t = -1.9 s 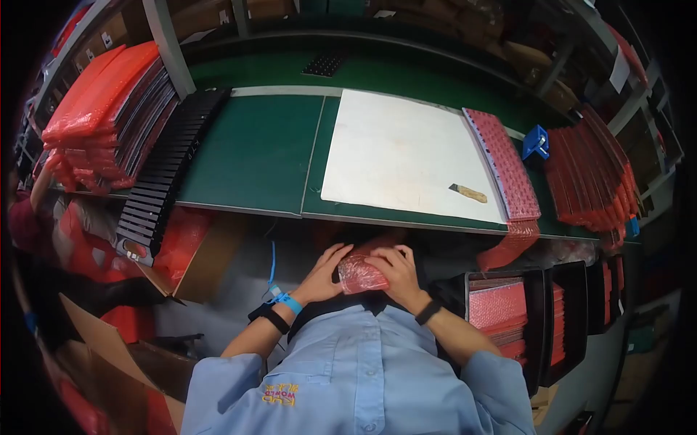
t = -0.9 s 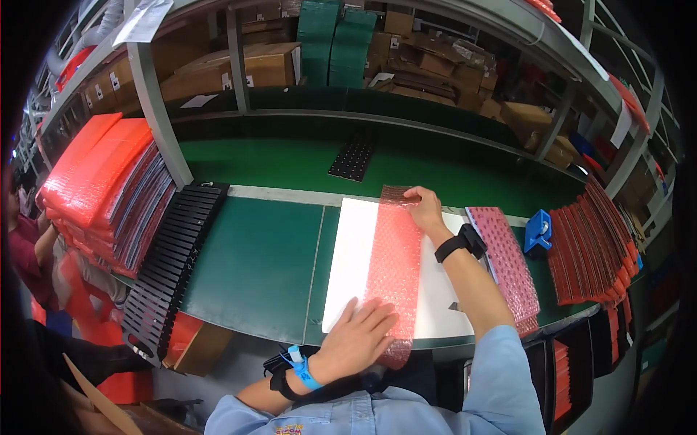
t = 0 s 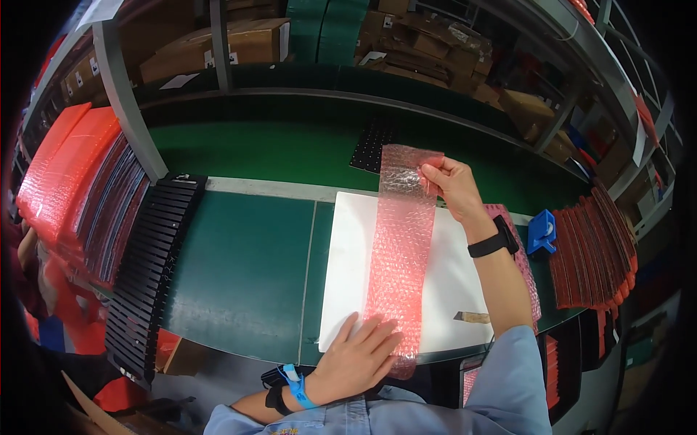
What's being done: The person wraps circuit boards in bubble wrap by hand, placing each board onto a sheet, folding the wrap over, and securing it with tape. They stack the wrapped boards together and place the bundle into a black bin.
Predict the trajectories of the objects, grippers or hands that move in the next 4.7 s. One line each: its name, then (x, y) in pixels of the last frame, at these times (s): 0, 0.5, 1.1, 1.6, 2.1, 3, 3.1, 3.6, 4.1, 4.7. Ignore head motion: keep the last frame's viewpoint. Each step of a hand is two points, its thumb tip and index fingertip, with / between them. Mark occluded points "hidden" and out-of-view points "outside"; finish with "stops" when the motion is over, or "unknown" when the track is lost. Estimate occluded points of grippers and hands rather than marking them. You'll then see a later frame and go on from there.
red bubble wrap sheet: (401, 259) (401, 272) (387, 280) (376, 284) (372, 286) (402, 288) (395, 280) (399, 278) (406, 277) (399, 308)
black circuit board: (371, 147) (389, 141) (411, 216) (400, 254) (395, 257) (399, 264) (399, 262) (393, 260) (401, 252) (390, 289)
left hand: (394, 357)/(397, 336) (395, 368)/(398, 347) (395, 361)/(397, 342) (398, 365)/(401, 343) (397, 366)/(398, 348) (404, 349)/(413, 323) (401, 349)/(408, 323) (401, 346)/(405, 322) (400, 345)/(408, 324) (394, 372)/(406, 356)
right hand: (423, 167)/(421, 168) (368, 151)/(392, 140) (397, 256)/(413, 227) (378, 284)/(395, 259) (373, 286)/(391, 263) (415, 168)/(426, 164) (403, 179)/(412, 180) (399, 200)/(399, 197) (412, 183)/(406, 172) (415, 356)/(419, 355)

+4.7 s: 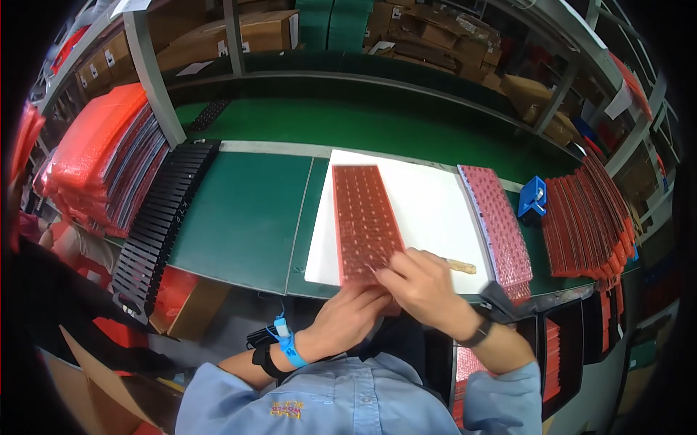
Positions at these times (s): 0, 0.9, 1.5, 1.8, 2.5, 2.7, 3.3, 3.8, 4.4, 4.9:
red bubble wrap sheet: (365, 223) (355, 210) (365, 200) (358, 199) (362, 196) (357, 194) (357, 272) (357, 272) (364, 270) (369, 204)
black circuit board: (365, 221) (356, 204) (365, 190) (361, 191) (361, 191) (361, 191) hidden hidden hidden hidden
black circuit board: (210, 114) (210, 114) (210, 114) (210, 114) (264, 108) (290, 95) (357, 167) (362, 190) (356, 183) (367, 178)
left hand: (375, 313)/(386, 297) (356, 270)/(362, 254) (363, 263)/(375, 245) (305, 217)/(299, 199) (270, 125)/(241, 113) (278, 119)/(250, 123) (359, 197)/(328, 173) (363, 220)/(344, 195) (367, 248)/(377, 221) (373, 266)/(381, 244)
right hand: (388, 283)/(391, 281) (373, 297)/(371, 281) (369, 298)/(366, 279) (365, 295)/(368, 281) (371, 292)/(377, 273) (381, 259)/(382, 243) (380, 171)/(382, 165) (384, 197)/(389, 192) (382, 153)/(393, 139) (371, 140)/(368, 122)

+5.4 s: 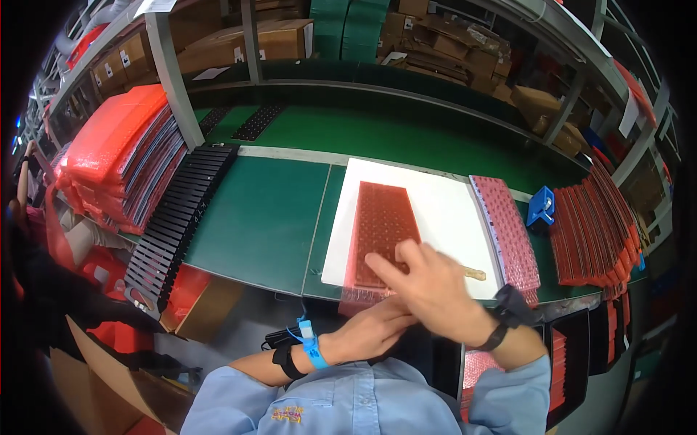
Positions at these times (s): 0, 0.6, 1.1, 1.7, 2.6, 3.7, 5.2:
red bubble wrap sheet: (383, 234) (379, 221) (379, 211) (380, 210) (374, 286) (376, 222) (375, 222)
black circuit board: (384, 231) (377, 214) (376, 202) (379, 207) hidden hidden hidden
black circuit board: (258, 122) (258, 122) (258, 122) (304, 118) (370, 204) (373, 200) (371, 215)
left hand: (401, 327)/(415, 315) (374, 264)/(384, 244) (371, 260)/(382, 249) (303, 143)/(283, 123) (362, 253)/(356, 221) (383, 284)/(390, 260) (354, 321)/(368, 310)
right hand: (400, 285)/(378, 258) (371, 316)/(373, 283) (368, 321)/(372, 289) (367, 321)/(384, 291) (361, 189)/(387, 168) (379, 161)/(385, 154) (375, 241)/(375, 210)

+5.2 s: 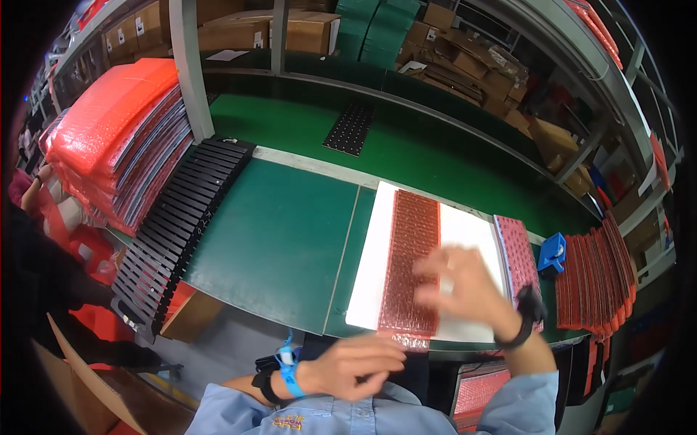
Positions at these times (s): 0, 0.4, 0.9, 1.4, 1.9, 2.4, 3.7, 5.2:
red bubble wrap sheet: (412, 266) (430, 236) (430, 236) (430, 236) (415, 281) (409, 272) (418, 257) (421, 235)
black circuit board: (350, 127) (368, 128) (428, 178) (419, 258) (422, 267) (416, 257) (423, 256) (421, 235)
black circuit board: hidden (221, 105) (221, 105) (221, 105) (221, 105) (221, 105) (221, 105) (317, 117)
left hand: (378, 368)/(396, 359) (330, 302)/(331, 287) (333, 299)/(336, 285) (351, 321)/(358, 307) (403, 346)/(418, 326) (403, 345)/(425, 328) (377, 403)/(382, 393) (278, 283)/(267, 263)
right hand: (413, 290)/(416, 256) (345, 134)/(367, 125) (409, 219)/(424, 195) (391, 299)/(408, 275) (425, 224)/(443, 197) (419, 210)/(417, 195) (408, 308)/(410, 283) (295, 130)/(314, 119)

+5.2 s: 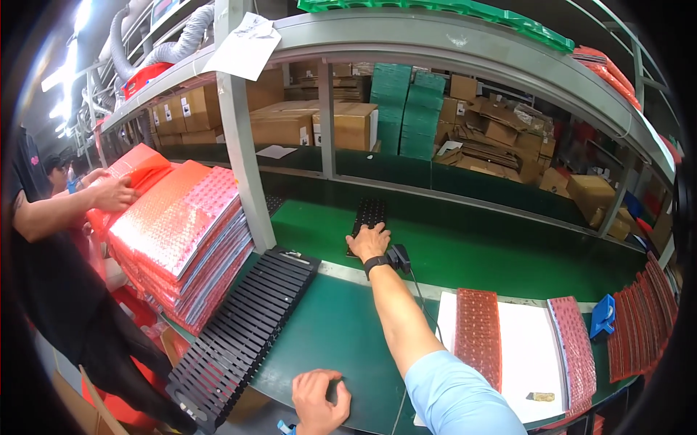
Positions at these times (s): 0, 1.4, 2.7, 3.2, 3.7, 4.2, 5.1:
red bubble wrap sheet: (478, 335) (464, 419) (481, 332) (479, 340) (473, 326) (484, 327) (487, 324)
black circuit board: (369, 223) (478, 356) (490, 337) (481, 339) (491, 330) (500, 332) (500, 332)
utility knife with tan handle: (540, 397) (540, 397) (540, 397) (540, 397) (524, 398) (474, 409) (520, 406)
left hand: (345, 386)/(334, 369) (448, 417)/(455, 391) (473, 430)/(490, 417) outside/(488, 427) (464, 376)/(481, 360) (463, 432)/(476, 420) outside/(472, 432)
right hand: (348, 236)/(366, 225) (463, 361)/(484, 336) (488, 361)/(480, 349) (520, 384)/(526, 365) (519, 396)/(520, 388) (472, 402)/(464, 399) (501, 388)/(502, 379)

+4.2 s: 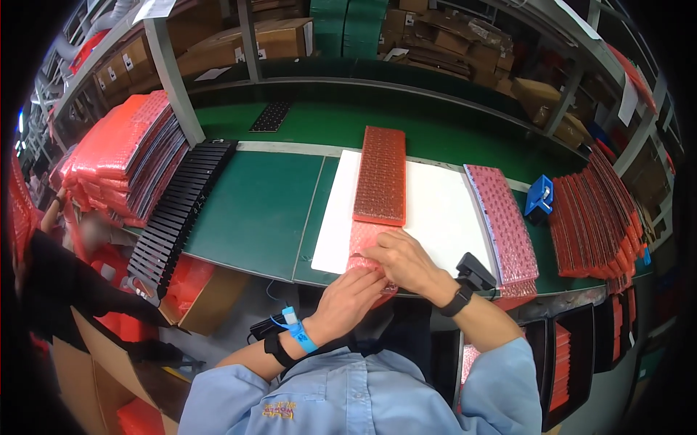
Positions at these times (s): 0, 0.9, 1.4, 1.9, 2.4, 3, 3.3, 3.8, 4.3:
red bubble wrap sheet: (381, 179) (391, 179) (383, 178) (385, 179) (380, 177) (381, 174) (382, 176) (377, 179) (391, 156)
utility knife with tan handle: (370, 258) (431, 266) (460, 269) stops
left hand: (376, 295)/(385, 279) (375, 314)/(381, 293) (373, 204)/(359, 201) (375, 205)/(359, 203) (376, 202)/(359, 200) (376, 208)/(361, 206) (377, 207)/(360, 205) (370, 204)/(355, 204) (337, 163)/(334, 168)
right hand: (379, 259)/(368, 253) (411, 246)/(411, 237) (438, 187)/(439, 188) (554, 192)/(546, 196) (534, 218)/(534, 222) (388, 215)/(397, 208) (397, 195)/(403, 178) (386, 169)/(400, 169) (404, 154)/(388, 158)

